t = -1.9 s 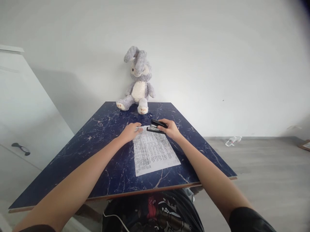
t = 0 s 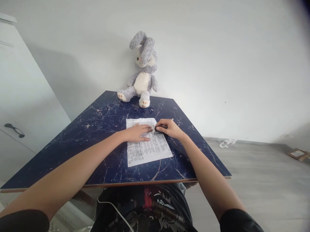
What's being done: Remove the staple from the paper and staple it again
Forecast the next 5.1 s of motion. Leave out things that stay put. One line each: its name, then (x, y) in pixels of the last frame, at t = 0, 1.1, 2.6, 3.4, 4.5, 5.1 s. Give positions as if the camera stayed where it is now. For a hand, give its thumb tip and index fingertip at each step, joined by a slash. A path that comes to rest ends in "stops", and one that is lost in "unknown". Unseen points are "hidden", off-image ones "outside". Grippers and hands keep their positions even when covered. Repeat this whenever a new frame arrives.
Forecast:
black stapler with orange button: (161, 129) (170, 129) (154, 137) (154, 137) (158, 130) (155, 131)
left hand: (151, 140)/(155, 131) (149, 140)/(154, 131) (132, 109)/(132, 115) (128, 109)/(129, 114) (141, 124)/(143, 125) (140, 115)/(143, 121)
right hand: (156, 128)/(155, 129) (167, 131)/(169, 130) (147, 119)/(151, 115) (141, 121)/(144, 114) (159, 134)/(153, 131) (156, 135)/(149, 129)

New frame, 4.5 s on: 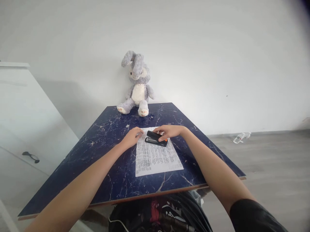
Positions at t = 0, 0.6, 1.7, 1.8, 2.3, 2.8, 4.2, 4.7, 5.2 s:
black stapler with orange button: (156, 139) (155, 139) (151, 129) (151, 134) stops
silver strip of staples: hidden hidden (133, 127) (132, 128) (150, 130) (164, 119) (169, 123) stops
silver strip of staples: (127, 126) (127, 126) hidden hidden hidden hidden (134, 124) (140, 129) (139, 131)
left hand: (142, 134)/(144, 134) (140, 125)/(144, 130) (132, 122)/(133, 124) (133, 121)/(134, 123) (145, 129)/(147, 127) (131, 127)/(133, 126) (137, 124)/(136, 123) (141, 131)/(141, 128) (139, 133)/(143, 131)
right hand: (160, 141)/(154, 139) (158, 143)/(151, 137) (152, 133)/(152, 131) (151, 137)/(152, 135) (146, 131)/(143, 129) (166, 121)/(164, 120) (152, 131)/(149, 126) (150, 139)/(147, 134) (150, 139)/(148, 134)

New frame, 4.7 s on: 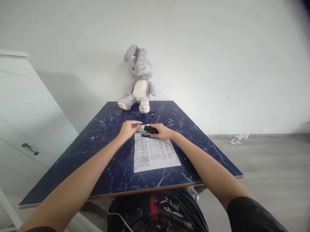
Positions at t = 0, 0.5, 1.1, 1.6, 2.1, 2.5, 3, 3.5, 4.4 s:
black stapler with orange button: (151, 131) (151, 131) (150, 131) (150, 131) (151, 131) (150, 131) (151, 133) (149, 135) (172, 133)
printed paper sheets: (155, 148) (155, 148) (155, 148) (155, 148) (155, 148) (155, 148) (155, 148) (158, 149) (177, 147)
left hand: (142, 127)/(142, 124) (140, 130)/(143, 127) (141, 130)/(144, 129) (142, 132)/(143, 132) (144, 132)/(144, 132) (143, 133)/(145, 133) (144, 138)/(145, 132) (137, 122)/(137, 125) (142, 130)/(142, 129)
right hand: (151, 136)/(148, 131) (151, 136)/(148, 131) (151, 136)/(148, 131) (151, 136)/(149, 131) (151, 136)/(149, 131) (151, 136)/(149, 132) (152, 138)/(148, 133) (149, 139)/(147, 135) (172, 133)/(170, 131)

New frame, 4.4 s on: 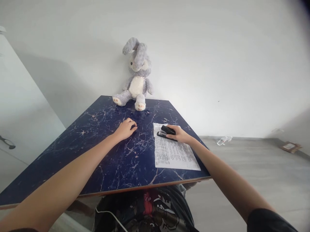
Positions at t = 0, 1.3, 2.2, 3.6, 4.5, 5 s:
black stapler with orange button: (167, 132) (115, 134) (154, 130) (170, 127) (173, 131) (173, 133)
printed paper sheets: (172, 146) (117, 152) (153, 146) (146, 130) (145, 127) (147, 126)
right hand: (167, 132)/(164, 130) (120, 123)/(120, 116) (154, 131)/(152, 128) (173, 130)/(165, 126) (175, 137)/(165, 131) (174, 140)/(167, 137)

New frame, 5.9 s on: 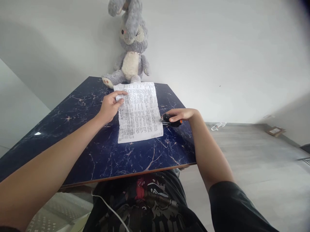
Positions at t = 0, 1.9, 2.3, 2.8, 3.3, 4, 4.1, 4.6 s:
black stapler with orange button: (171, 120) (166, 123) (171, 118) (167, 114) (150, 116) (145, 118) (146, 118) (148, 118)
printed paper sheets: (139, 112) hidden (135, 118) (135, 120) (142, 125) (142, 125) stops
right hand: (169, 122)/(168, 124) (161, 129)/(161, 129) (165, 118)/(166, 119) (160, 113)/(165, 114) (144, 113)/(149, 115) (141, 118)/(144, 118) stops

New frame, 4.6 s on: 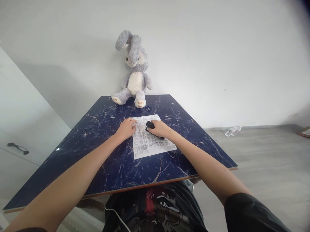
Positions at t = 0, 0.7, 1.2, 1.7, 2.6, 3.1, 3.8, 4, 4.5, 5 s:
black stapler with orange button: (154, 129) (160, 127) (150, 133) (151, 133) (149, 134) (148, 120) (151, 120) (149, 130) stops
printed paper sheets: (151, 136) (158, 134) (147, 138) stops
silver strip of staples: hidden hidden hidden hidden hidden (139, 120) (131, 119) (130, 118) (151, 126) (166, 117)
left hand: (134, 126)/(137, 123) (134, 124)/(138, 124) (138, 128)/(143, 127) (138, 117)/(142, 122) (137, 117)/(141, 122) (135, 115)/(142, 121) (130, 114)/(131, 115) (132, 113)/(131, 112) (146, 129)/(143, 120) (117, 118)/(119, 112)
right hand: (149, 129)/(151, 128) (153, 127)/(156, 127) (147, 137)/(147, 134) (162, 137)/(151, 133) (151, 139)/(145, 134) (155, 120)/(144, 120) (155, 125)/(150, 121) (150, 133)/(150, 131) (144, 128)/(143, 124) (167, 117)/(165, 117)

